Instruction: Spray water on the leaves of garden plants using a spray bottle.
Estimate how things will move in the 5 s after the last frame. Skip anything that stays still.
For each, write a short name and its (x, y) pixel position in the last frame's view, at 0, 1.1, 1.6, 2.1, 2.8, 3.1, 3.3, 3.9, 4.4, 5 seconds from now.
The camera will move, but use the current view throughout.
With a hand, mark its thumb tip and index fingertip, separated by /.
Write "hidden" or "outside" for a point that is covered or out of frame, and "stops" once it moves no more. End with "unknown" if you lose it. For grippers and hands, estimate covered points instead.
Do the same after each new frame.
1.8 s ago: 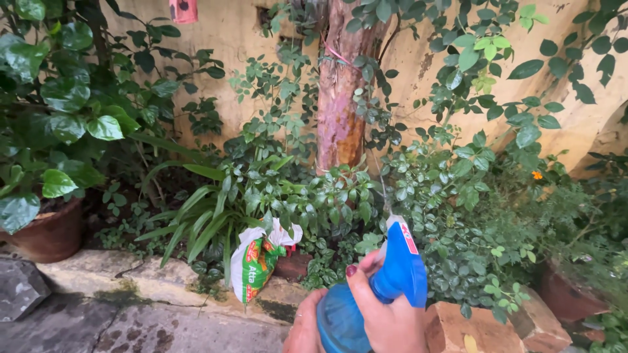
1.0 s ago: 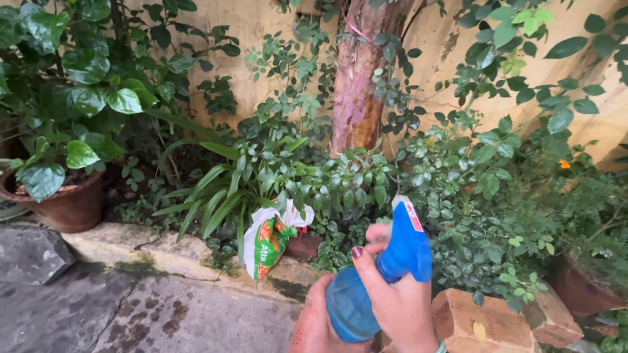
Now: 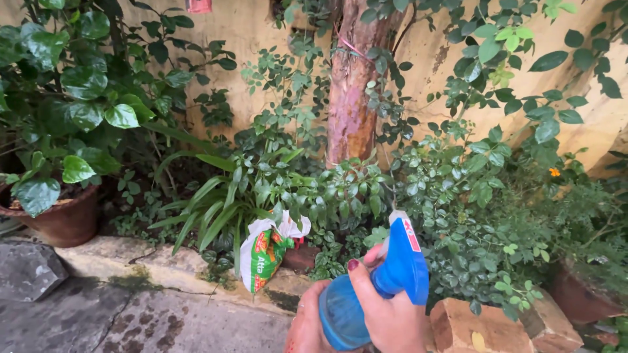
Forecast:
blue spray bottle: (370, 286) (371, 219) (343, 208) (338, 198) (336, 191) (332, 198) (329, 199) (319, 199) (311, 200) (312, 208)
left hand: (362, 341)/(321, 278) (366, 283)/(336, 224) (354, 278)/(339, 227) (353, 270)/(330, 218) (349, 266)/(326, 213) (350, 267)/(331, 216) (349, 268)/(323, 222) (345, 263)/(305, 220) (342, 260)/(296, 216) (346, 266)/(305, 230)
right hand: (354, 267)/(369, 257) (352, 197)/(370, 192) (324, 171)/(343, 175) (310, 163)/(332, 155) (310, 156)/(328, 156) (305, 161)/(323, 155) (303, 162)/(325, 152) (291, 168)/(310, 154) (279, 172)/(296, 154) (279, 181)/(292, 163)

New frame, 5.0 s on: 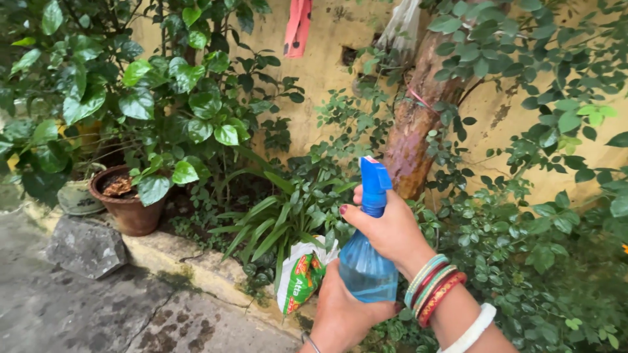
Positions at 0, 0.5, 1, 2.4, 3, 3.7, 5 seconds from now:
blue spray bottle: (370, 239) (374, 242) (378, 248) (389, 261) (396, 261) (397, 265) (429, 274)
left hand: (398, 304)/(356, 260) (398, 308)/(356, 261) (399, 316)/(352, 265) (406, 330)/(366, 281) (414, 335)/(377, 281) (408, 338)/(379, 284) (476, 245)/(439, 240)
right hand: (345, 209)/(357, 194) (354, 214)/(363, 211) (362, 220)/(371, 221) (371, 227)/(380, 213) (379, 228)/(389, 221) (383, 243)/(397, 219) (415, 310)/(433, 272)

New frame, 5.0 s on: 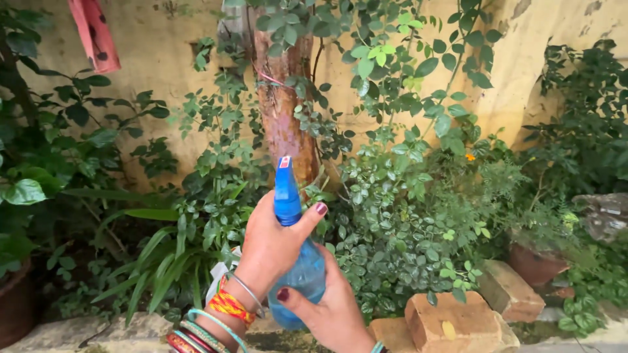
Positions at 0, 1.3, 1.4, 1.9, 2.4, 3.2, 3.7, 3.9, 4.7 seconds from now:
blue spray bottle: (292, 251) (270, 256) (270, 256) (262, 263) (248, 279) (231, 293) (225, 302) (224, 304) (290, 274)
left hand: (320, 208)/(293, 215) (298, 212)/(278, 229) (298, 212)/(282, 218) (286, 219)/(268, 231) (269, 230)/(246, 253) (222, 237)/(230, 252) (220, 242)/(221, 258) (221, 248)/(222, 264) (313, 246)/(300, 227)
right hand: (283, 292)/(304, 245) (255, 293)/(288, 252) (257, 294)/(286, 251) (250, 304)/(278, 257) (240, 319)/(262, 270) (230, 330)/(248, 285) (226, 341)/(248, 290) (226, 346)/(248, 289) (273, 314)/(295, 254)

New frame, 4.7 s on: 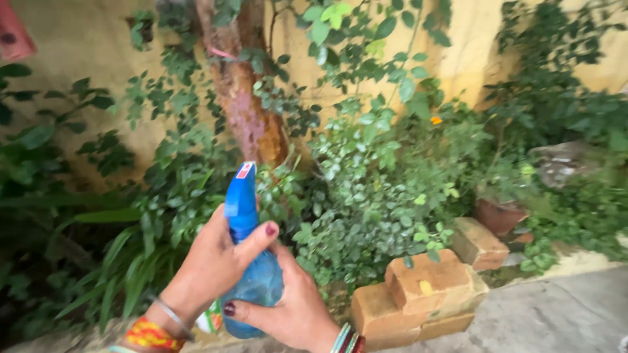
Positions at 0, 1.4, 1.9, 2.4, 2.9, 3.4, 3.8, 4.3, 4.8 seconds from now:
blue spray bottle: (248, 261) (353, 244) (367, 250) (380, 275) (387, 267) (397, 269) (406, 265) (412, 268) (427, 267)
left hand: (271, 229)/(259, 209) (330, 281)/(336, 272) (382, 309)/(353, 255) (388, 330)/(354, 271) (394, 321)/(374, 268) (305, 266)/(294, 202) (261, 235)/(278, 202) (246, 280)/(238, 244) (256, 294)/(258, 259)
right hand: (230, 307)/(252, 239) (343, 218)/(357, 203) (352, 220)/(366, 206) (372, 237)/(387, 224) (378, 229)/(392, 220) (396, 225)/(403, 225) (400, 228)/(410, 229) (408, 235)/(417, 232) (420, 233)/(426, 226)

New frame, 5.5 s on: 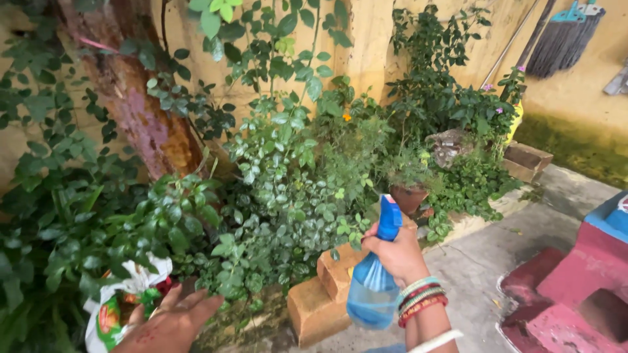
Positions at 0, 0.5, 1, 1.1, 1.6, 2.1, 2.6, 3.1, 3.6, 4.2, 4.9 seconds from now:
blue spray bottle: (378, 268) (376, 292) (382, 303) (379, 305) (367, 307) (299, 297) (231, 297) (226, 305) (193, 327) (195, 322) (202, 318)
left hand: (216, 348)/(214, 299) outside/(234, 294) outside/(238, 297) outside/(236, 300) outside/(243, 299) outside/(251, 292) outside/(205, 305) outside/(200, 310) outside/(153, 337) outside/(153, 332) outside/(166, 322)
right hand: (366, 240)/(369, 233) (365, 266)/(369, 262) (369, 275)/(372, 267) (366, 277)/(368, 267) (353, 279)/(356, 271) (299, 258)/(302, 255) (231, 268)/(232, 264) (224, 274)/(227, 273) (192, 295)/(200, 288) (197, 290)/(207, 276) (205, 285)/(208, 276)

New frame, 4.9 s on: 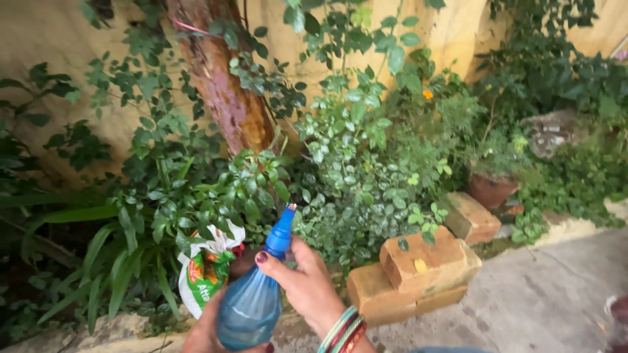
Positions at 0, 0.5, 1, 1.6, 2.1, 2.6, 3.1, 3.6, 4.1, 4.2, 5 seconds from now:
blue spray bottle: (257, 287) (260, 276) (276, 271) (265, 266) (280, 254) (287, 250) (270, 264) (236, 286) (225, 306) (224, 306) (211, 307)
left hand: (267, 344)/(228, 285) (278, 330)/(233, 278) (270, 311)/(245, 280) (270, 304)/(254, 270) (298, 314)/(261, 253) (299, 313)/(274, 251) (286, 323)/(252, 268) (246, 345)/(224, 284) outside/(200, 304) outside/(200, 306) outside/(186, 309)
right hand: (262, 258)/(265, 250) (259, 246)/(263, 240) (261, 251)/(262, 239) (252, 243)/(254, 226) (278, 222)/(280, 215) (285, 217)/(288, 214) (266, 233)/(273, 231) (230, 258)/(249, 254) (217, 278)/(233, 267) (213, 280)/(229, 270) (211, 274)/(223, 269)

